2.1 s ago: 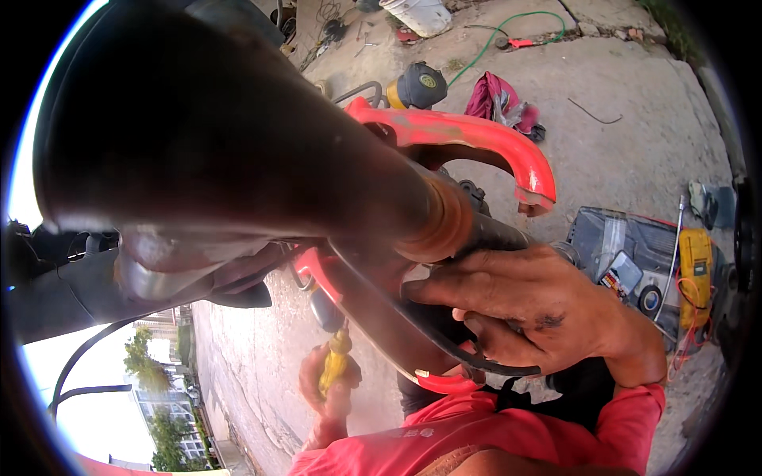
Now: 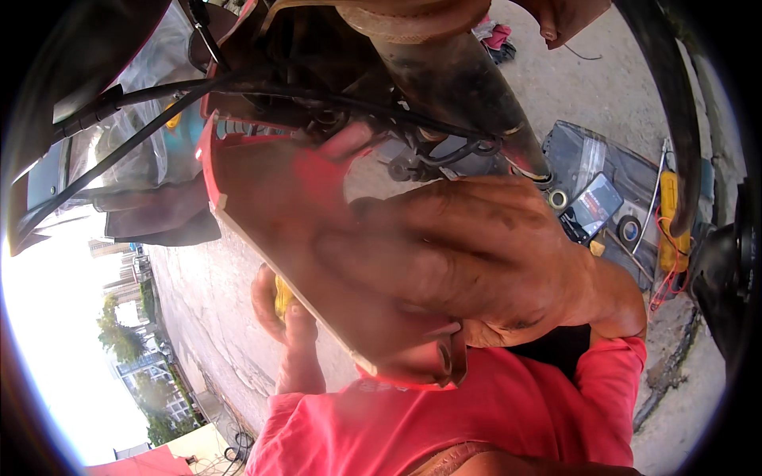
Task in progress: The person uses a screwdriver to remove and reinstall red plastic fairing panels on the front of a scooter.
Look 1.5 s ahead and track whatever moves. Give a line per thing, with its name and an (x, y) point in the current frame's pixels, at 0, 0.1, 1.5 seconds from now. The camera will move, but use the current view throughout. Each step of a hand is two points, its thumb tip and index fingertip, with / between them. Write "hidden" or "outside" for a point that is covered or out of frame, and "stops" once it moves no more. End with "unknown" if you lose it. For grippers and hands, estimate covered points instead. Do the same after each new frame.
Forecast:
yellow-handled screwdriver: (283, 295) (284, 295) (310, 265)
red plastic fairing panel: (321, 262) (320, 262) (306, 199)
left hand: (297, 303)/(282, 261) (297, 304)/(282, 262) (315, 308)/(294, 257)
right hand: (409, 330)/(362, 250) (409, 328)/(358, 249) (391, 286)/(320, 204)

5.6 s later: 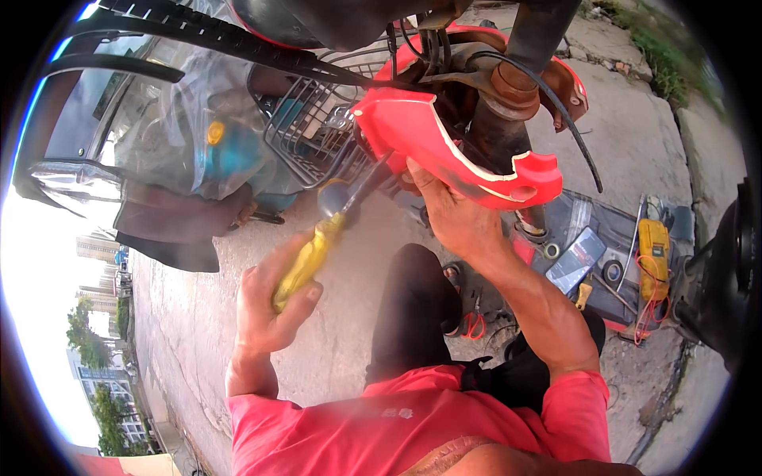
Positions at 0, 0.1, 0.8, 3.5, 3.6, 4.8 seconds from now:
yellow-handled screwdriver: (319, 242) (320, 241) (322, 225) (312, 235) stops
red plastic fairing panel: (438, 152) (438, 150) (442, 149) (430, 182) (433, 181) (391, 223)
left hand: (316, 293)/(303, 236) (314, 286)/(302, 231) (266, 253)/(309, 224) (294, 264)/(279, 240) (295, 264)/(281, 239) (297, 269)/(286, 244)
right hand: (410, 169)/(414, 155) (413, 168)/(415, 154) (412, 162)/(415, 153) (460, 178)/(426, 175) (465, 162)/(422, 165) (385, 202)/(390, 192)

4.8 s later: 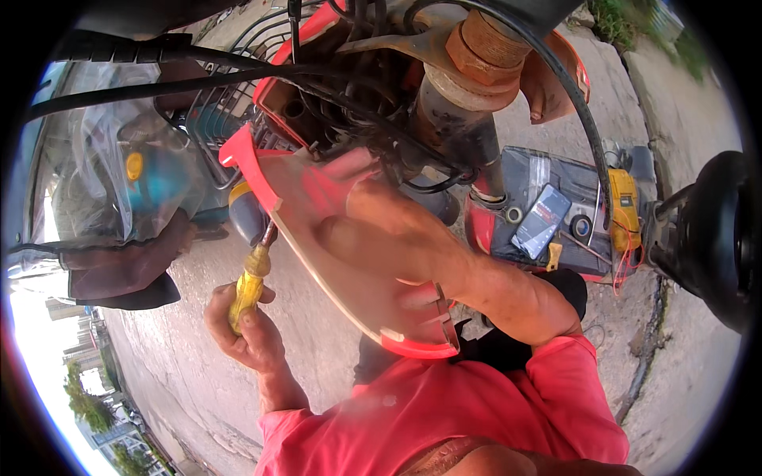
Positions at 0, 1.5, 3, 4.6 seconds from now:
red plastic fairing panel: (331, 250) (322, 199) (333, 193) (341, 195)
left hand: (245, 316)/(226, 287) (227, 305)/(226, 274) (225, 308)/(224, 282) (231, 301)/(223, 279)
right hand: (316, 240)/(322, 205) (328, 220)/(327, 190) (365, 237)/(350, 138) (369, 254)/(362, 214)

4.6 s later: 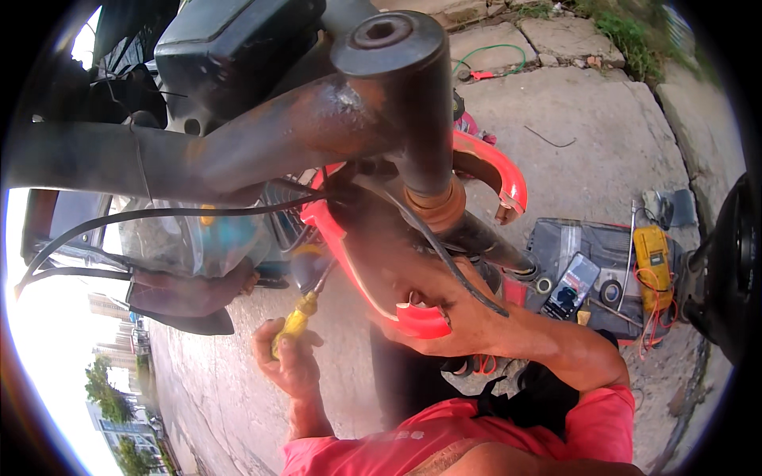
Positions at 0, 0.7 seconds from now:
red plastic fairing panel: (369, 274) (349, 284)
right hand: (387, 318)/(383, 289) (361, 342)/(337, 276)

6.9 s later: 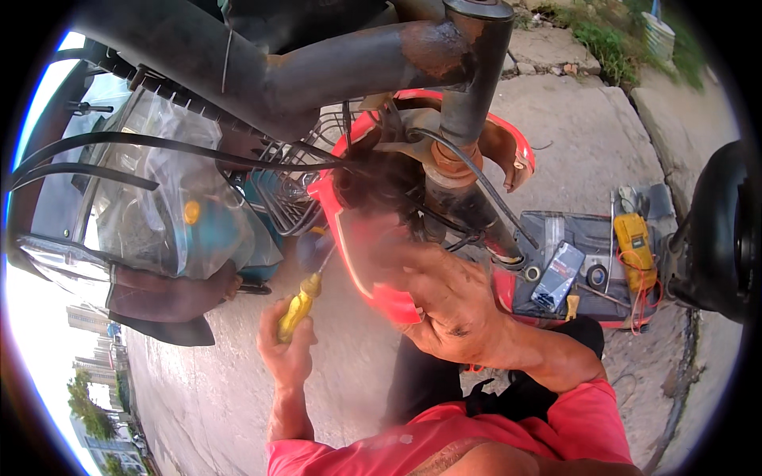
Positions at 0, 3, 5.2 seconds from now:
yellow-handled screwdriver: (304, 300) (302, 295) (321, 308)
red plastic fairing panel: (363, 252) (426, 187) (368, 249)
left hand: (304, 321)/(289, 300) (291, 320)/(294, 291) (321, 333)/(306, 306)
right hand: (386, 307)/(381, 277) (491, 226)/(478, 170) (404, 277)/(392, 211)

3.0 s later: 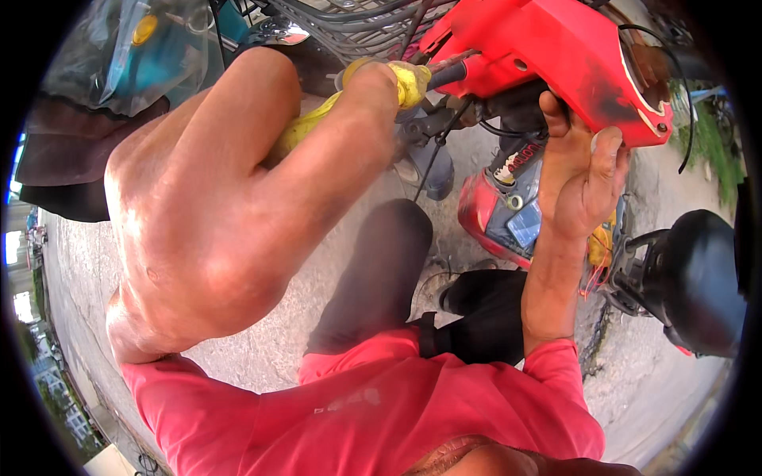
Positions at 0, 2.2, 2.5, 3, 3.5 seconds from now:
yellow-handled screwdriver: (363, 95) (306, 155) (303, 153) (340, 140) (343, 142)
red plastic fairing panel: (554, 62) (481, 79) (469, 79) (510, 72) (517, 71)
left hand: (302, 144)/(369, 78) (298, 193)/(285, 148) (297, 188)/(284, 146) (325, 176)/(313, 135) (329, 179)/(317, 132)
right hand: (615, 135)/(613, 85) (493, 136)/(528, 58) (483, 130)/(505, 62) (485, 102)/(494, 62) (483, 94)/(495, 78)

